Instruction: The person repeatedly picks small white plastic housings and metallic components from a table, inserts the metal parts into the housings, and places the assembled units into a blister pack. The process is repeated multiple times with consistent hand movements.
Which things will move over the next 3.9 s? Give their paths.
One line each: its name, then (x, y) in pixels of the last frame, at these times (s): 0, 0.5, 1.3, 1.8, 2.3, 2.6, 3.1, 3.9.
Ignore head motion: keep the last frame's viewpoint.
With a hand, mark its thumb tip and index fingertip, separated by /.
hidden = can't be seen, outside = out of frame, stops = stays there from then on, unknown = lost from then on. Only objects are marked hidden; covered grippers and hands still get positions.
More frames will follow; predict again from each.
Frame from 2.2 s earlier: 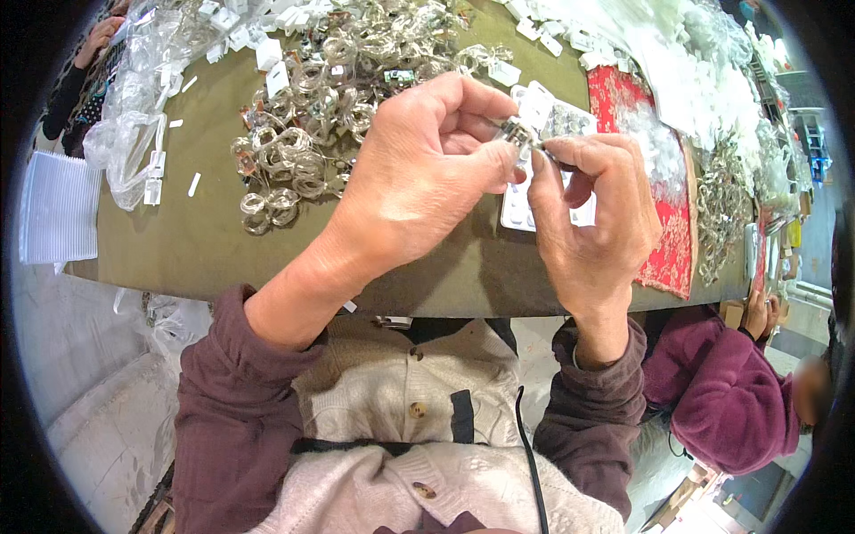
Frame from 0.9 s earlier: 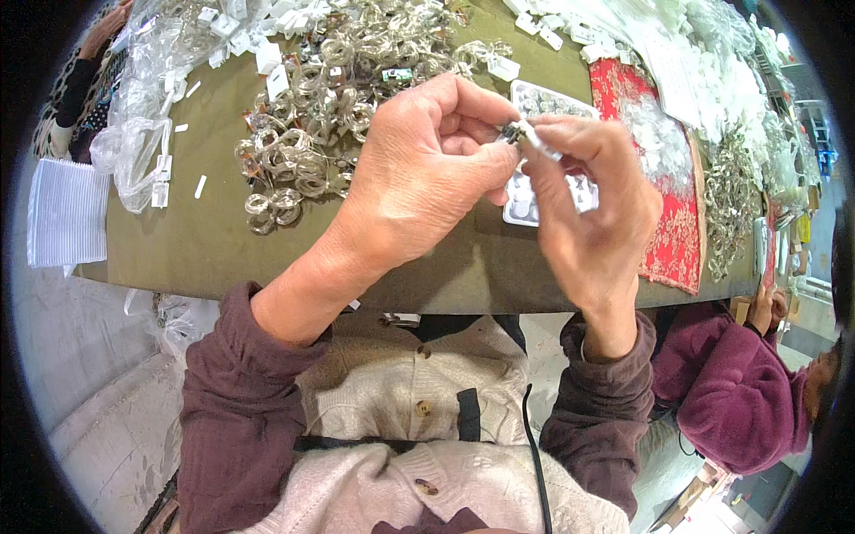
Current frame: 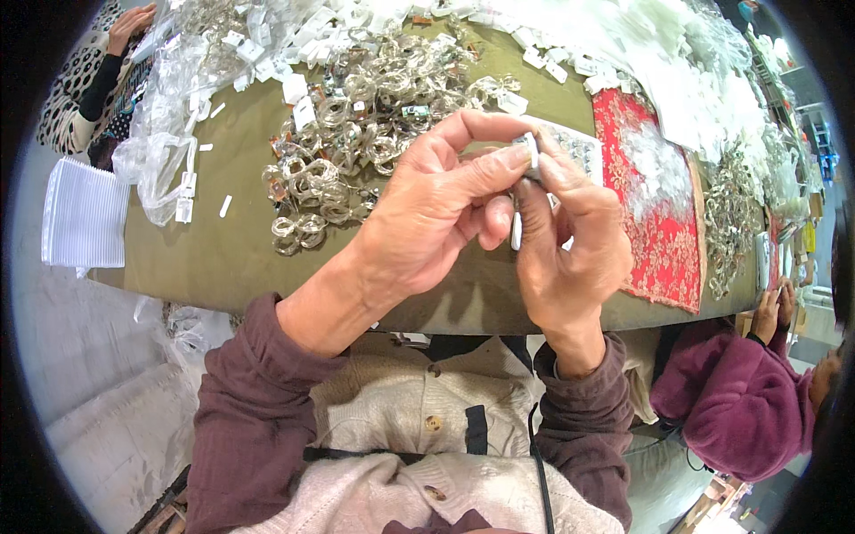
white hinged plastic housing: (529, 154) (501, 169) (505, 169) (504, 168) (499, 169) (504, 174) (510, 176) (529, 180)
coiled LED wire with metal contacts: hidden (496, 202) (500, 212) (501, 212) (496, 211) (501, 214) (506, 217) (539, 224)
left hand: (510, 144)/(525, 128) (480, 135)/(509, 131) (482, 128)/(515, 134) (482, 125)/(514, 131) (481, 127)/(509, 133) (485, 131)/(514, 137) (490, 134)/(518, 137) (517, 145)/(536, 156)
right hand: (523, 183)/(538, 166) (555, 252)/(578, 226) (657, 231)/(658, 222) (651, 236)/(654, 224) (668, 242)/(671, 232) (655, 235)/(660, 230) (663, 219)/(665, 214) (544, 189)/(554, 185)

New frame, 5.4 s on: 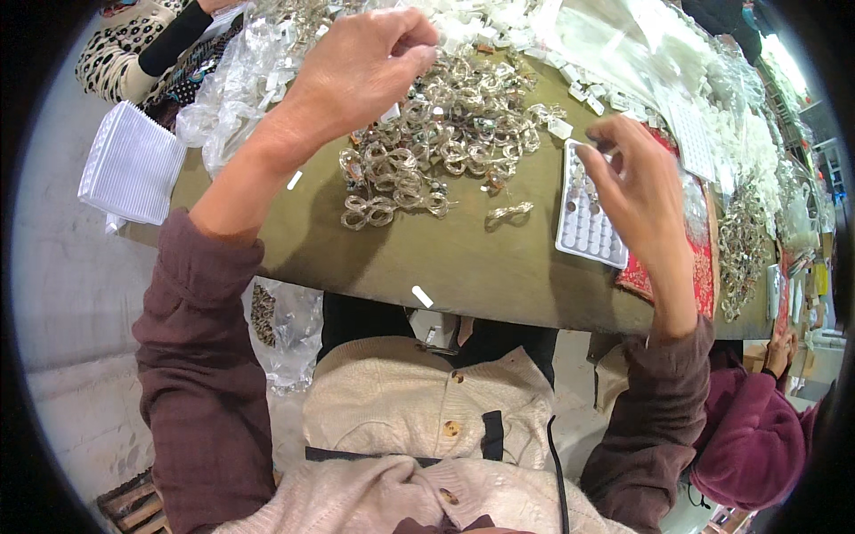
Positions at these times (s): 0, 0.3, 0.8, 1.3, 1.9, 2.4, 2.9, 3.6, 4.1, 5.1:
white hinged plastic housing: (560, 128) (560, 117) (537, 60) (459, 84) (461, 101) (475, 159) (458, 165) (467, 210) (473, 225) (446, 197)
coiled LED wire with metal contacts: hidden hidden hidden (566, 109) (567, 104) (493, 237) (501, 256) (514, 294) (514, 304) (468, 234)
left hand: (429, 53)/(422, 39) (399, 56)/(396, 49) (532, 57)/(537, 77) (450, 47)/(467, 63) (464, 108)/(478, 98) (496, 179)/(479, 152) (471, 186)/(468, 157) (483, 242)/(490, 206) (468, 247)/(464, 219) (452, 209)/(446, 193)
right hand: (589, 151)/(597, 141) (569, 120)/(578, 111) (559, 65)/(556, 74) (544, 75)/(548, 71) (561, 93)/(565, 92) (509, 196)/(517, 180) (506, 216)/(512, 203) (501, 243)/(501, 233) (490, 251)/(485, 235) (473, 248)/(483, 236)

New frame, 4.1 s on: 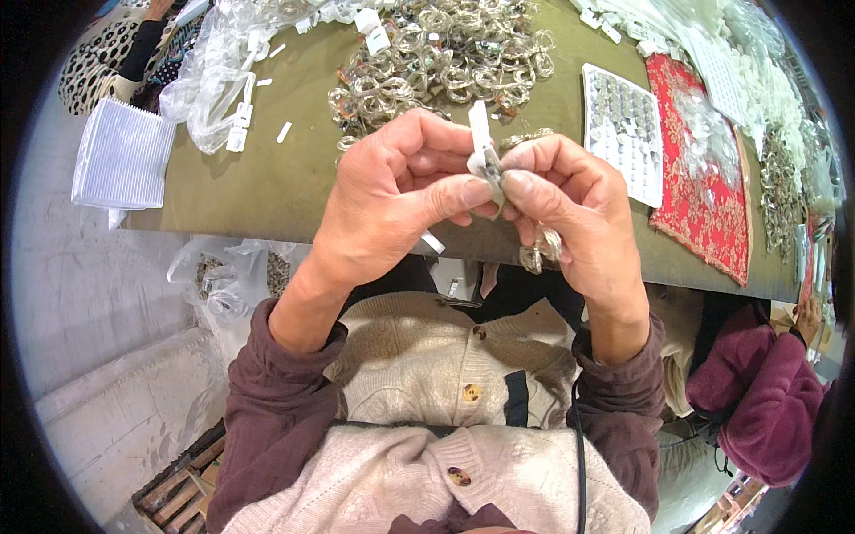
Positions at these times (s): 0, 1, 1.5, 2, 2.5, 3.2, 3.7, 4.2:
white hinged plastic housing: (484, 155) (450, 127) (460, 123) (457, 117) (507, 118) (562, 156) (574, 173) (567, 165)
coiled LED wire with metal contacts: (538, 246) (479, 167) (481, 162) (478, 158) (515, 153) hidden hidden hidden
silver button battery: hidden hidden hidden hidden hidden hidden (620, 137) (586, 196)
left hand: (479, 180)/(473, 150) (457, 139)/(450, 124) (466, 136)/(439, 122) (465, 129)/(450, 112) (493, 112)/(520, 111) (557, 152)/(559, 159) (567, 168)/(569, 168) (558, 183)/(562, 159)
right hand: (506, 182)/(499, 167) (486, 183)/(497, 169) (489, 175)/(495, 165) (491, 168)/(506, 160) (556, 194)/(575, 176) (624, 150)/(622, 132) (633, 150)/(634, 136) (590, 210)/(600, 195)

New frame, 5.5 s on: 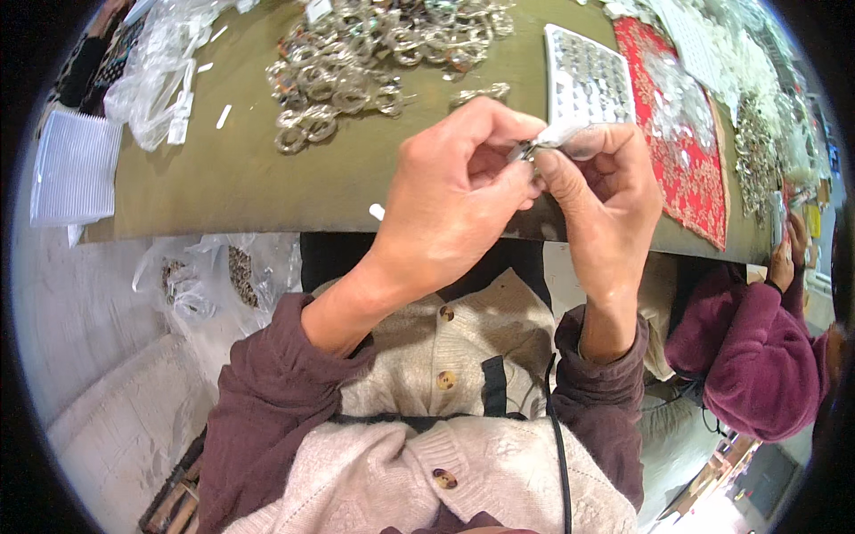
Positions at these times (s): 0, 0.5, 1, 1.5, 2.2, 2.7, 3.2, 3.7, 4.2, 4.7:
white hinged plastic housing: (538, 146) (535, 140) (531, 121) (541, 133) (542, 144) (534, 152) (488, 131) (556, 161) (574, 194) (565, 193)
coiled LED wire with metal contacts: hidden hidden hidden hidden hidden hidden hidden (549, 192) (545, 244) hidden
silver button battery: hidden (637, 121) (611, 144) (540, 147) hidden hidden hidden hidden hidden hidden
left hand: (531, 168)/(532, 134) (531, 164)/(521, 142) (529, 148)/(517, 120) (533, 162)/(526, 124) (529, 169)/(525, 136) (523, 149)/(524, 120) (452, 123)/(477, 109) (529, 124)/(546, 121) (567, 177)/(560, 167) (559, 178)/(559, 168)
right hand: (543, 158)/(565, 152) (641, 133)/(646, 122) (612, 152)/(624, 147) (548, 162)/(558, 148) (550, 135)/(549, 107) (529, 181)/(539, 143) (498, 170)/(502, 133) (577, 210)/(608, 169) (680, 164)/(680, 155) (692, 151)/(690, 145)

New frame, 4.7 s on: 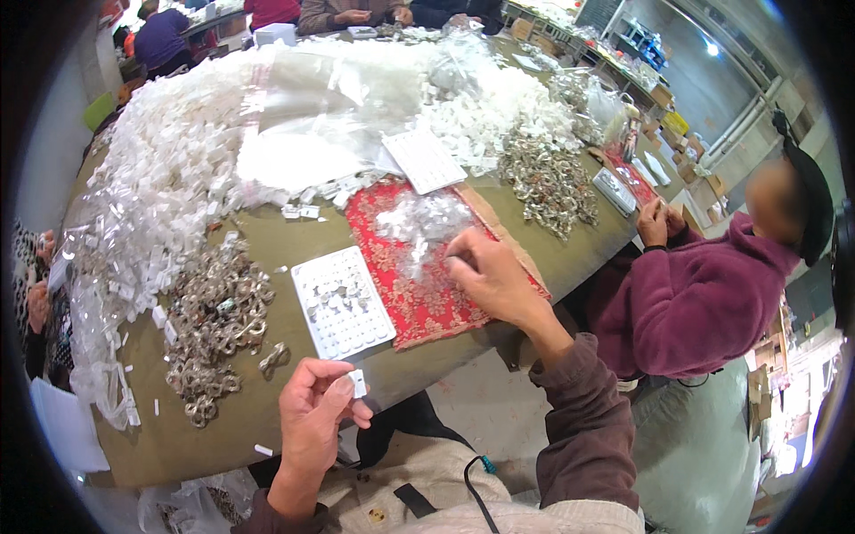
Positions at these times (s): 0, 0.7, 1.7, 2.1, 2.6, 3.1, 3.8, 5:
white hinged plastic housing: (355, 383) (342, 368) hidden hidden hidden hidden hidden hidden
white hinged plastic housing: (171, 329) (171, 329) (171, 329) (171, 329) (171, 329) (164, 321) (284, 389) (214, 309)
coiled LED wire with metal contacts: hidden hidden hidden hidden hidden (255, 277) (259, 279) (267, 332)
left hand: (343, 379)/(345, 369) (319, 361)/(341, 348) (71, 231)/(78, 222) (142, 294)/(142, 296) (157, 298)/(158, 309) (160, 288)/(159, 296) (277, 412)/(275, 406) (228, 320)/(222, 298)
right hand: (453, 261)/(452, 256) (358, 366)/(362, 358) (352, 407)/(335, 398) (279, 333)/(274, 322) (234, 278)/(234, 262) (244, 246)/(250, 239) (253, 261)/(265, 248) (236, 311)/(249, 301)

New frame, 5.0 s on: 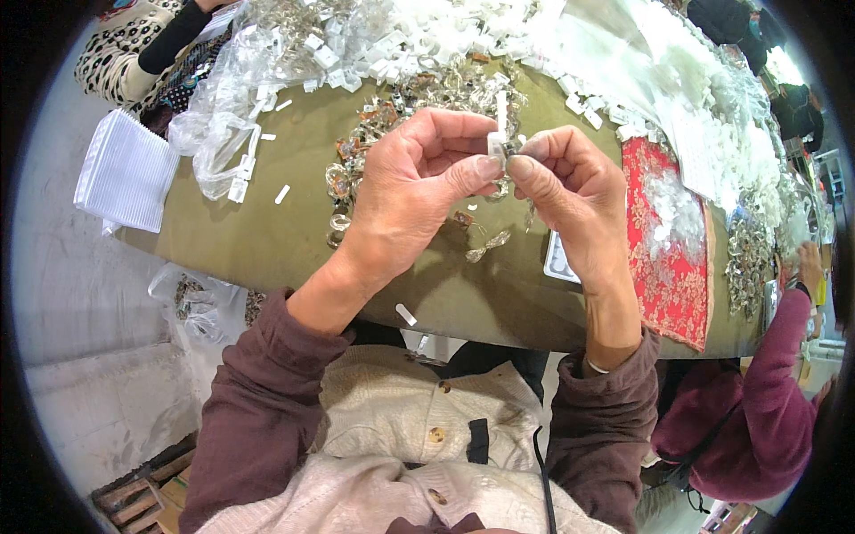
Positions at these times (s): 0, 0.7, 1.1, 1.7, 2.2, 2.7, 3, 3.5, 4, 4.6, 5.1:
white hinged plastic housing: (498, 138) (497, 139) (491, 145) (476, 137) (474, 120) (485, 127) (470, 122) (526, 219) (546, 246) stops
coiled LED wire with metal contacts: (526, 203) (510, 203) (514, 209) (488, 182) (487, 173) (502, 176) (496, 212) (504, 258) (511, 302) (506, 295) hidden
silver button battery: hidden hidden hidden hidden hidden hidden hidden hidden hidden (594, 218) (544, 264)
left hand: (497, 159)/(488, 131) (482, 158)/(488, 130) (486, 169)/(480, 142) (480, 158)/(472, 140) (483, 132)/(462, 121) (496, 152)/(467, 127) (477, 133)/(463, 116) (509, 218)/(524, 211) (539, 250)/(538, 241) (537, 243)/(539, 236) (533, 255)/(537, 233)
right hand: (513, 157)/(521, 157) (516, 160)/(513, 166) (514, 159)/(516, 164) (489, 192)/(511, 180) (497, 177)/(508, 175) (511, 174)/(519, 177) (496, 171)/(500, 174) (603, 229)/(607, 211) (611, 250)/(617, 240) (605, 230)/(611, 225) (550, 275)/(558, 267)

